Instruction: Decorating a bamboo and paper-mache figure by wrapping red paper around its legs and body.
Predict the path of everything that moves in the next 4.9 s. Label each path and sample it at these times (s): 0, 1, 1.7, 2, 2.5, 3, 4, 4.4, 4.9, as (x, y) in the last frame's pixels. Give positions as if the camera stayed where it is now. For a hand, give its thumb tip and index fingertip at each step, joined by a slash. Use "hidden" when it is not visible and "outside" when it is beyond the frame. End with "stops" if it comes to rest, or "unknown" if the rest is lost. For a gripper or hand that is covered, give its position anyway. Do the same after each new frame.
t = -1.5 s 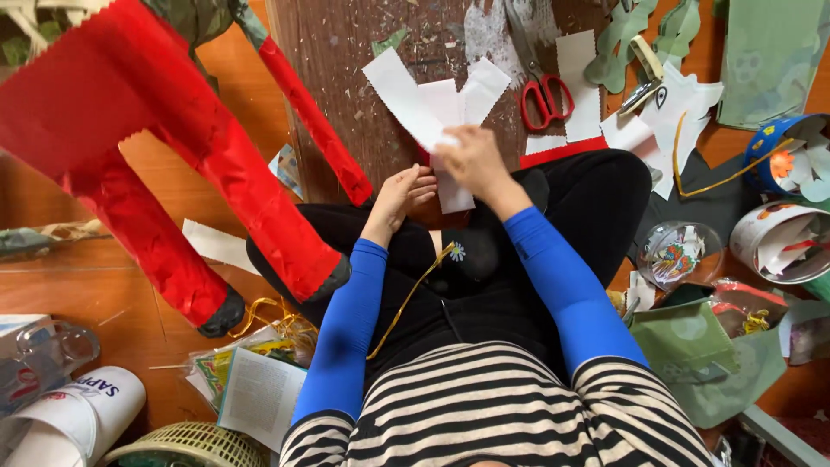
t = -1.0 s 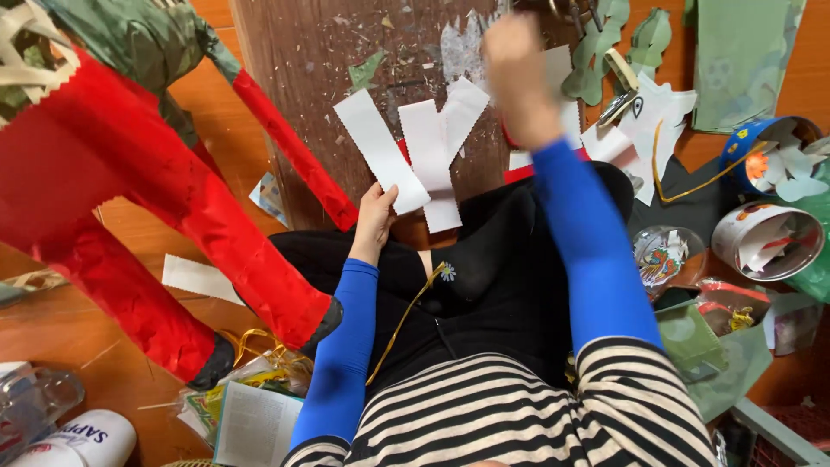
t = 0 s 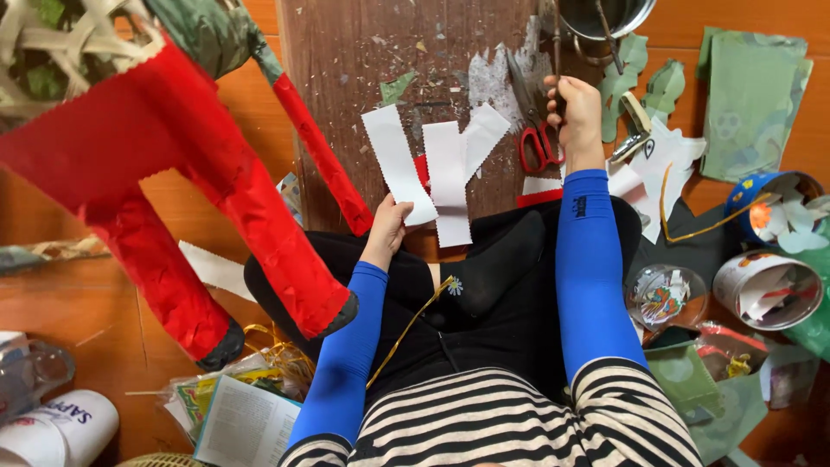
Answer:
red paper strip with white back: (398, 165) (399, 161) (398, 168) (398, 164) (394, 161) (395, 160) (404, 251) (5, 59) outside
thin glue stick: (558, 58) (429, 214) (449, 214) (389, 147) (397, 138) (480, 109) hidden hidden hidden
left hand: (408, 207)/(412, 194) (410, 202)/(411, 201) (403, 205)/(403, 205) (404, 203)/(404, 204) (399, 216)/(385, 195) (399, 223)/(406, 208) (362, 395)/(354, 393) outside outside
right hand: (560, 79)/(549, 79) (463, 235)/(448, 225) (487, 251)/(471, 230) (423, 180)/(413, 164) (429, 177)/(419, 158) (473, 114)/(475, 93) (416, 189)/(412, 181) outside (99, 1)/(140, 40)

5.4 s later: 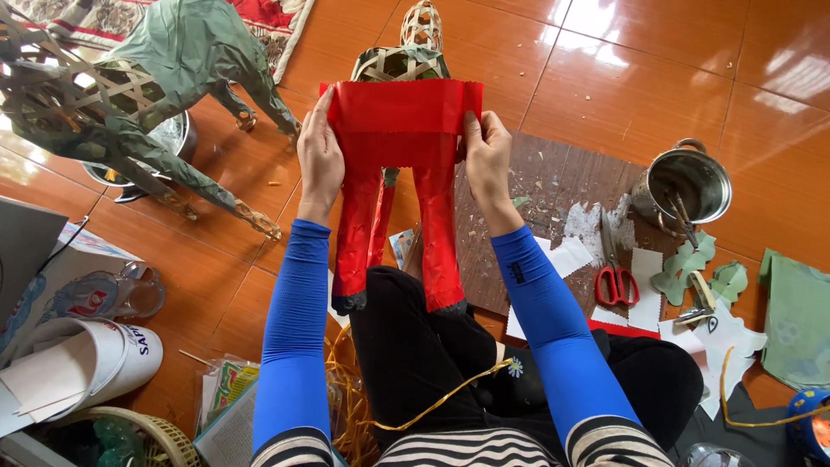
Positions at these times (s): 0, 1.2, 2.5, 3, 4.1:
bamboo and paper horse figure with red legs: (396, 136) (392, 159) (372, 168) stops
red paper strip with white back: (399, 106) (386, 134) (415, 141) stops
red paper strip with white back: (526, 305) (526, 305) (522, 297) (506, 288) (497, 307)
red paper strip with white back: (539, 318) (539, 318) (539, 318) (539, 318) (532, 255)
left hand: (329, 126)/(331, 89) (322, 162)/(328, 145) (501, 311)/(499, 303) (511, 305)/(504, 303) (491, 310)/(495, 285)
right hand: (468, 114)/(463, 130) (448, 150)/(436, 140) (533, 321)/(550, 300) (542, 310)/(541, 288) (556, 297)/(570, 272)

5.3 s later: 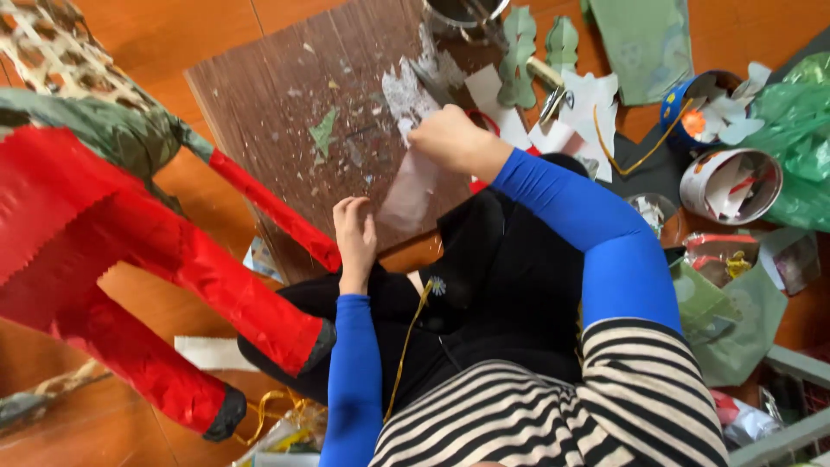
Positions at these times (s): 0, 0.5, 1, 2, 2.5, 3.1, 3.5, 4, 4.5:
red paper strip with white back: (410, 192) (386, 146) (382, 147) (334, 186) (336, 186) (331, 183) (348, 191) (346, 185) (358, 197)
thin glue stick: hidden hidden hidden (357, 177) (358, 218) (394, 213) (325, 172) (345, 156) hidden
left hand: (371, 215)/(367, 200) (371, 205)/(367, 193) (367, 207)/(359, 194) (368, 213)/(363, 211) (365, 216)/(369, 211) (353, 214)/(359, 209) (366, 220)/(369, 218) (370, 241)/(374, 216) (384, 239)/(386, 225)
right hand: (419, 151)/(426, 152) (384, 87)/(387, 87) outside (397, 187)/(378, 176) (406, 238)/(384, 221) (437, 242)/(423, 226) (364, 200)/(343, 183) (382, 189)/(364, 167) (397, 91)/(397, 84)

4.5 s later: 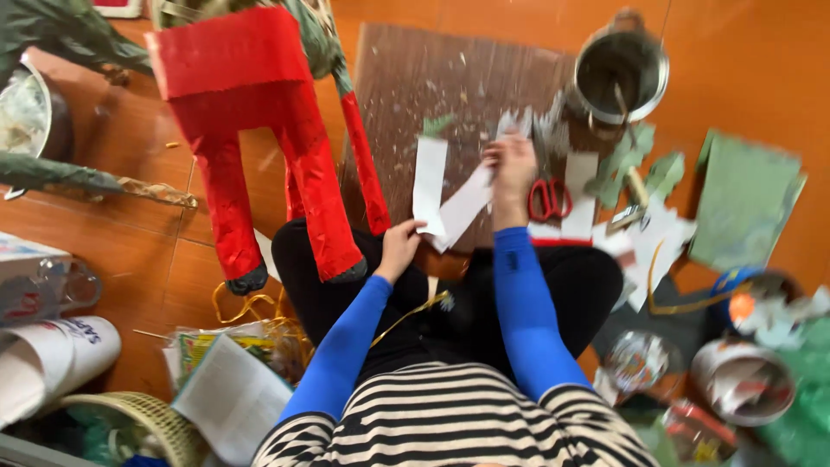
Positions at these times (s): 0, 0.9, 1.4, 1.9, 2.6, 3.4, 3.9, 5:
bamboo and paper horse figure with red legs: (240, 97) (240, 97) (240, 97) (280, 103) (278, 108) (287, 101) (281, 88) (374, 174)
red paper strip with white back: (429, 184) (325, 201) (231, 77) (239, 80) (240, 89) (259, 78) (258, 66) hidden
left hand: (419, 236)/(429, 226) (262, 223)/(266, 227) (149, 96)/(126, 46) (175, 101)/(176, 65) (193, 116)/(197, 87) (244, 141)/(237, 108) (218, 181)/(199, 150) (388, 249)/(389, 217)
right hand: (505, 136)/(508, 132) (409, 176)/(411, 168) (332, 53)/(331, 84) (324, 70)/(334, 49) (313, 97)/(305, 63) (321, 101)/(312, 55) (346, 169)/(336, 141) (425, 242)/(430, 229)

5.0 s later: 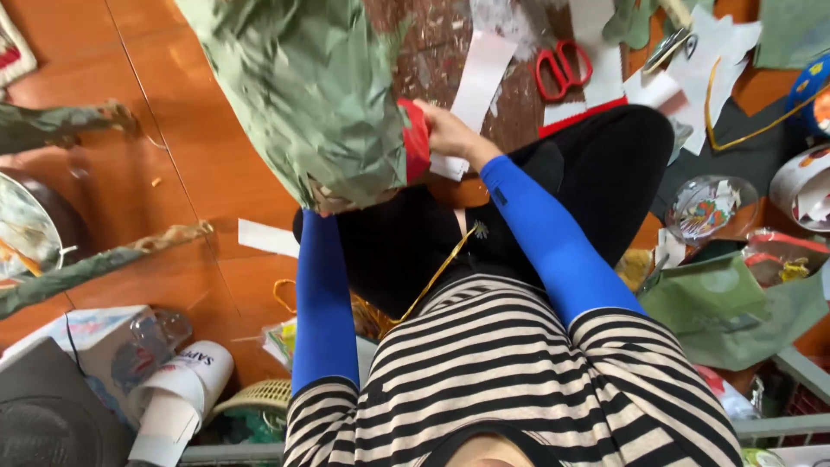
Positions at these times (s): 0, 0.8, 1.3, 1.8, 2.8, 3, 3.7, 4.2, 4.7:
bamboo and paper horse figure with red legs: (318, 97) (298, 115) (273, 106) (273, 116) (336, 102) (334, 100) (303, 106) (299, 122) (300, 122)
red paper strip with white back: (477, 84) (477, 84) (477, 84) (477, 84) (406, 158) (378, 186) stops
left hand: (366, 191)/(349, 154) (385, 228)/(380, 213) (406, 148)/(400, 125) (408, 149)/(399, 135) (428, 169)/(411, 165) (349, 172)/(315, 174) (337, 161)/(295, 148) (347, 184)/(320, 172) (390, 181)/(379, 174)
right hand: (411, 149)/(410, 131) (402, 154)/(407, 107) (402, 148)/(397, 117) (391, 159)/(389, 126) (448, 177)/(439, 164) (418, 138)/(398, 121) (381, 118)/(371, 111) (382, 181)/(376, 119) (427, 137)/(433, 83)

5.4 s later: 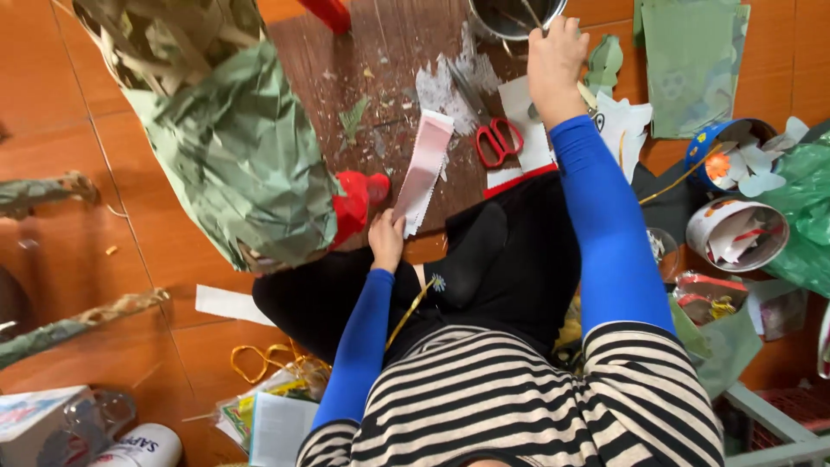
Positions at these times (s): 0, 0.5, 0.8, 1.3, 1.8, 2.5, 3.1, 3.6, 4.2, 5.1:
red paper strip with white back: (423, 171) (419, 159) (416, 163) (393, 194) (381, 207) (366, 206) (379, 221) (384, 256) outside (184, 382)
thin glue stick: hidden (519, 15) (511, 25) (493, 106) (407, 165) (460, 242) (413, 155) hidden hidden hidden
left hand: (402, 219)/(394, 210) (402, 209)/(400, 206) (402, 208)/(400, 206) (410, 217)/(407, 209) (411, 215)/(410, 208) (396, 208)/(406, 205) (403, 246)/(409, 221) (407, 244)/(407, 229) (331, 303)/(322, 304) (190, 221)/(199, 202)
right hand: (537, 41)/(541, 37) (522, 62)/(528, 50) (524, 80)/(524, 60) (503, 116)/(489, 110) (440, 203)/(430, 187) (484, 267)/(472, 251) (440, 197)/(427, 174) (488, 109)/(482, 92) (422, 233)/(412, 229) (346, 192)/(330, 176)

